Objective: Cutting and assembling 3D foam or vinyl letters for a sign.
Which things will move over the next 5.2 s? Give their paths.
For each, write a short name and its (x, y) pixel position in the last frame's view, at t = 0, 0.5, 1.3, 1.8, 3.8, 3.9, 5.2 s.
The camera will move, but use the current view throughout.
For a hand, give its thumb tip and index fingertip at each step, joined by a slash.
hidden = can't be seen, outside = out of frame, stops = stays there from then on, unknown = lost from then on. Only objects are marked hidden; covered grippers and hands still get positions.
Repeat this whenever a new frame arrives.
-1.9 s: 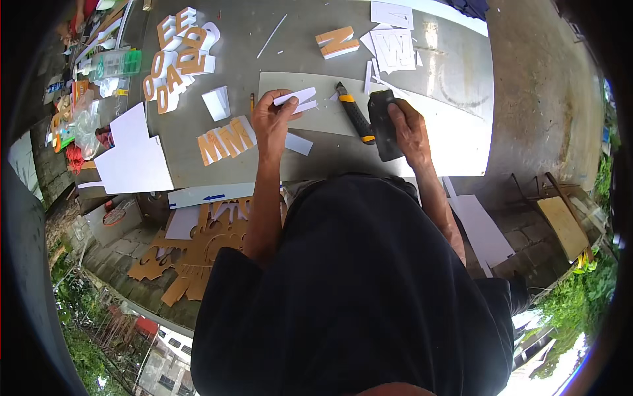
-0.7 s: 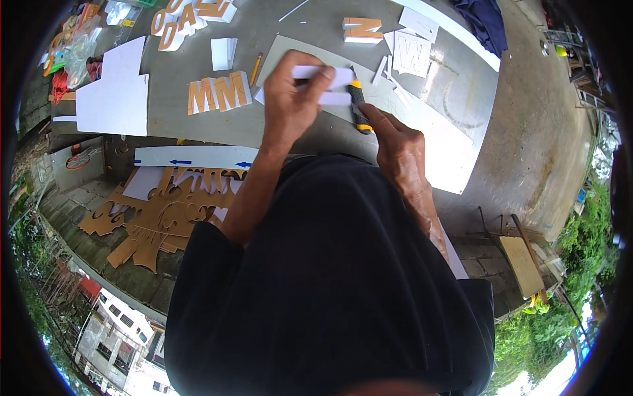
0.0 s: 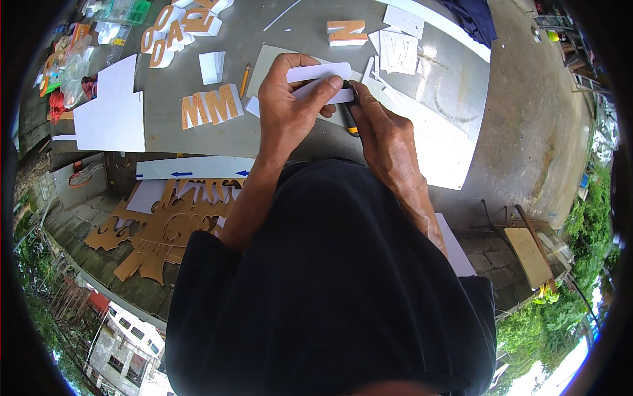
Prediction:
flat white letter N cutout: (322, 83) (331, 88) (324, 90) (338, 97) (344, 100) stops
dark sandpaper piece: (352, 97) (361, 115) (364, 126) (363, 131) (378, 123) (378, 123) (374, 129)
left hand: (341, 82)/(318, 68) (351, 94)/(328, 70) (342, 94)/(320, 75) (355, 101)/(337, 81) (356, 106)/(343, 82) (356, 106)/(343, 82) (361, 110)/(347, 90)
right hand: (358, 112)/(357, 84) (370, 119)/(362, 88) (378, 134)/(371, 105) (375, 112)/(366, 100) (375, 131)/(377, 108) (375, 129)/(376, 106) (389, 139)/(376, 109)

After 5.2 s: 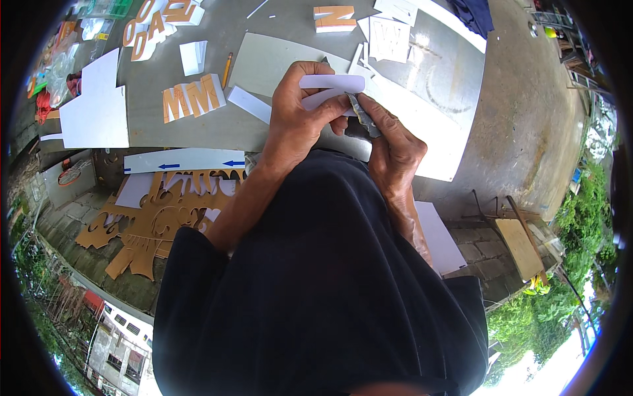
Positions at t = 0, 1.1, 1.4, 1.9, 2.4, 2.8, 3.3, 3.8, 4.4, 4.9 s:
flat white letter N cutout: (331, 90) (320, 84) (326, 86) (334, 90) (339, 96) (337, 98) (316, 74) (333, 85) (334, 89) (346, 85)
dark sandpaper piece: (361, 119) (355, 117) (362, 119) (366, 120) (375, 128) (378, 132) (368, 131) (364, 111) (371, 92) (372, 91)
left hand: (347, 98)/(333, 77) (341, 90)/(323, 73) (344, 92)/(328, 74) (347, 95)/(332, 75) (350, 100)/(339, 78) (348, 101)/(337, 79) (326, 77)/(315, 57) (349, 92)/(335, 78) (353, 81)/(348, 74) (369, 84)/(362, 78)
right hand: (378, 129)/(364, 98) (372, 129)/(363, 97) (380, 128)/(366, 96) (384, 127)/(365, 100) (388, 129)/(370, 105) (388, 133)/(370, 110) (378, 128)/(377, 105) (371, 100)/(371, 77) (378, 93)/(383, 67) (375, 96)/(384, 61)

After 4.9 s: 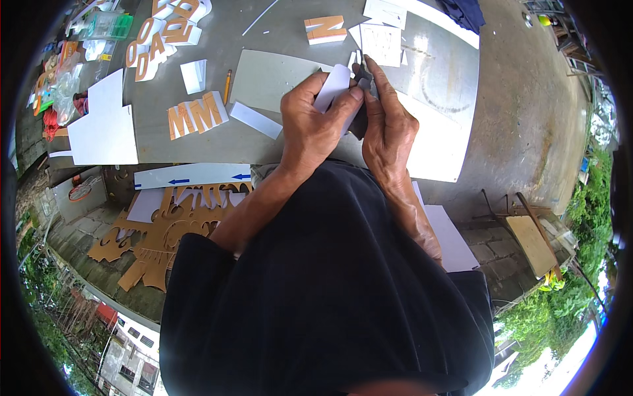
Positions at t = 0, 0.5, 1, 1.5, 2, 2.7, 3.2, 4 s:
flat white letter N cutout: (336, 93) (311, 77) (321, 87) (324, 90) (306, 70) (320, 81) (288, 60) (294, 63)
dark sandpaper piece: (362, 97) (359, 112) (346, 79) (348, 92) (356, 105) (347, 75) (358, 114) (374, 116)
left hand: (358, 91)/(351, 85) (327, 67)/(326, 63) (336, 78)/(334, 70) (344, 83)/(338, 74) (320, 62)/(318, 53) (335, 72)/(333, 64) (289, 46)/(292, 41) (296, 58)/(301, 43)
right hand: (366, 102)/(370, 66) (371, 114)/(371, 81) (353, 95)/(352, 57) (357, 97)/(355, 57) (370, 108)/(368, 74) (355, 89)/(356, 49) (371, 106)/(369, 87) (385, 114)/(382, 95)

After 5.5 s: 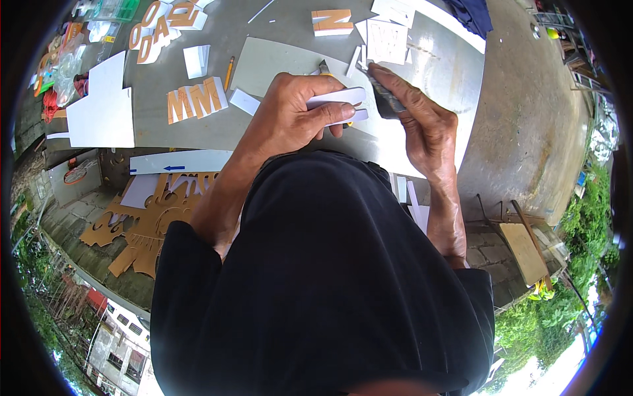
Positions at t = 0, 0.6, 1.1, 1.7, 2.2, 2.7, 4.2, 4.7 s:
flat white letter N cutout: (339, 103) (307, 101) (333, 94) (364, 77) (370, 76) (294, 70) (288, 89) (295, 105)
dark sandpaper piece: (386, 97) (395, 106) (410, 112) stops
3D letter N with brown face: (332, 22) (332, 22) (332, 22) (340, 20) (332, 24) (275, 71) (268, 91) (267, 108)
left hand: (353, 109)/(353, 103) (309, 77)/(317, 87) (336, 71)/(338, 90) (333, 39)/outside (312, 15)/(335, 7) (263, 54)/(306, 48) (261, 85)/(302, 64) (276, 115)/(305, 65)
right hand: (395, 104)/(377, 74) (404, 99)/(404, 88) (345, 96)/(353, 72) (384, 73)/(378, 77) (390, 72)/(386, 68) (312, 61)/(321, 50) (290, 133)/(299, 54) (298, 143)/(304, 64)

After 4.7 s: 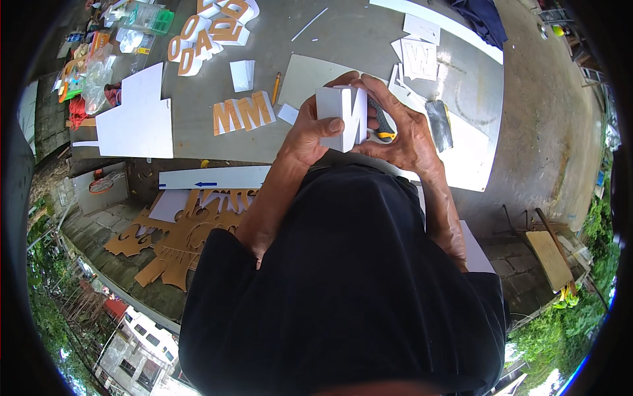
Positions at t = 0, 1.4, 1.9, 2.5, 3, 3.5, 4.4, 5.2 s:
flat white letter N cutout: (354, 117) hidden hidden hidden hidden hidden (360, 111) (355, 88)
3D letter N with brown face: (338, 117) (388, 96) (400, 104) (388, 100) (379, 96) (379, 99) (384, 104) (377, 86)
left hand: (343, 124)/(359, 82) (392, 127)/(369, 60) (361, 101)/(372, 95) (356, 112)/(358, 93) (364, 120)/(354, 87) (364, 121)/(352, 87) (355, 113)/(371, 110) (362, 112)/(366, 91)
right hand: (354, 153)/(363, 80) (396, 106)/(400, 88) (427, 99)/(411, 99) (415, 95)/(397, 95) (407, 93)/(389, 93) (407, 96)/(388, 94) (415, 94)/(395, 93) (403, 83)/(386, 84)

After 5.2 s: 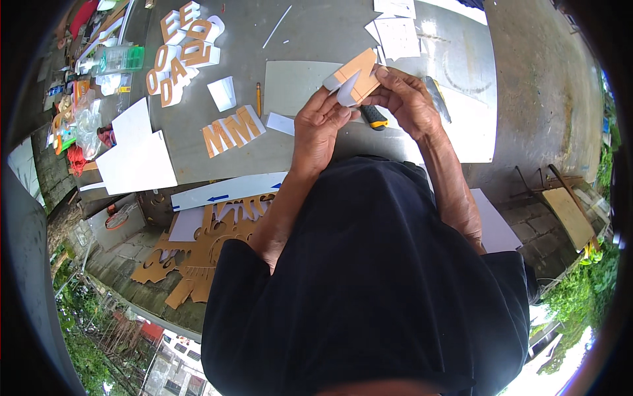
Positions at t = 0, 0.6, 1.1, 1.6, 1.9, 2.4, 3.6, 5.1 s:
flat white letter N cutout: (333, 84) (318, 73) (311, 84) (303, 93) (309, 88) stops
3D letter N with brown face: (354, 78) (384, 63) (422, 61) stops
black and yellow utility knife: (372, 114) (372, 114) (372, 114) (372, 114) (372, 114) (322, 79) (290, 73) (295, 82)
left hand: (345, 108)/(346, 85) (309, 84)/(306, 72) (293, 82)/(288, 65) (293, 82)/(286, 72) (300, 80)/(296, 73) (310, 99)/(300, 75) (313, 100)/(303, 76) (305, 92)/(300, 75)
right hand: (381, 70)/(365, 72) (405, 63)/(383, 67) (432, 70)/(432, 75) (423, 93)/(425, 90) (365, 117)/(378, 89) (345, 109)/(349, 98) (329, 100)/(320, 75) (333, 108)/(326, 88)

